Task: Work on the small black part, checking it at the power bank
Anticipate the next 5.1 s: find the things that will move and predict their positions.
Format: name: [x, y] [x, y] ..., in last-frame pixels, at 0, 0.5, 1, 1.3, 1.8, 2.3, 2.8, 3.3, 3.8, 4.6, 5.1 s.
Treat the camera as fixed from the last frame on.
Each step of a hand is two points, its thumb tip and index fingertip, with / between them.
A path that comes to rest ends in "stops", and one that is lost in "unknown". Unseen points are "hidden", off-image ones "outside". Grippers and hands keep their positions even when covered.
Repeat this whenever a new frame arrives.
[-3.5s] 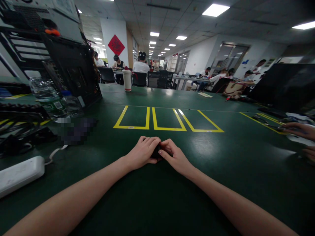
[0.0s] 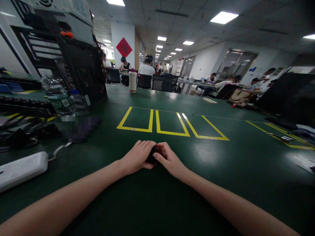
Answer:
right hand: [155, 155]/[154, 149] [153, 163]/[152, 154] [155, 164]/[152, 154] [154, 158]/[153, 151] [155, 159]/[153, 153] [154, 161]/[153, 153] [154, 161]/[153, 150] [154, 158]/[154, 151] [154, 159]/[154, 153] [154, 157]/[154, 152] [154, 160]/[154, 153]

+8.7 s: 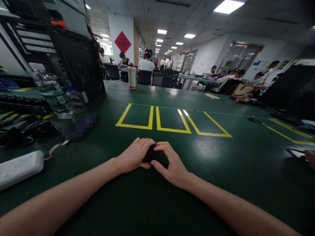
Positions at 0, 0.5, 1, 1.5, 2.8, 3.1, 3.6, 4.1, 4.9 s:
small black round part: [150, 154] [150, 154] [149, 154] [150, 153] [148, 147] stops
left hand: [150, 164]/[157, 146] [149, 164]/[157, 146] [150, 164]/[157, 146] [151, 163]/[156, 146] [154, 159]/[153, 139] [154, 157]/[158, 138] stops
right hand: [155, 162]/[154, 151] [155, 161]/[153, 150] [155, 157]/[154, 147] [155, 156]/[154, 148] [155, 154]/[153, 145] [156, 153]/[154, 144] [156, 154]/[154, 144] [156, 154]/[154, 143] [156, 152]/[154, 146]

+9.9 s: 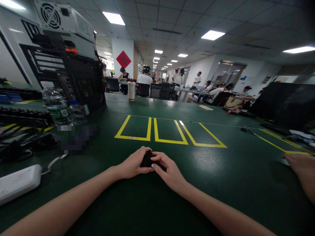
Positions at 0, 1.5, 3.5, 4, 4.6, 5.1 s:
small black round part: [147, 160] [149, 160] [30, 214] [145, 157] [147, 160] [148, 160]
right hand: [155, 166]/[151, 160] [159, 167]/[156, 162] [29, 225]/[44, 196] [149, 162]/[147, 152] [152, 164]/[150, 154] [151, 164]/[151, 157]

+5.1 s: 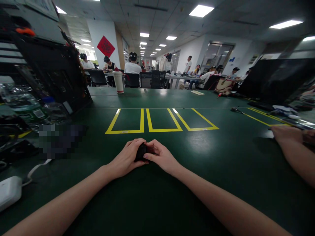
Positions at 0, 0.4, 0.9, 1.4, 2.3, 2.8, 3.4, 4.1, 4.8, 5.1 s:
small black round part: [141, 153] [142, 150] [139, 148] stops
right hand: [145, 156]/[144, 149] [145, 149]/[144, 145] [142, 150]/[141, 144] [144, 150]/[141, 144] [144, 147]/[142, 143] [143, 150]/[141, 144] [143, 151]/[141, 144] [143, 149]/[141, 144] [144, 146]/[142, 143] [143, 150]/[141, 144]

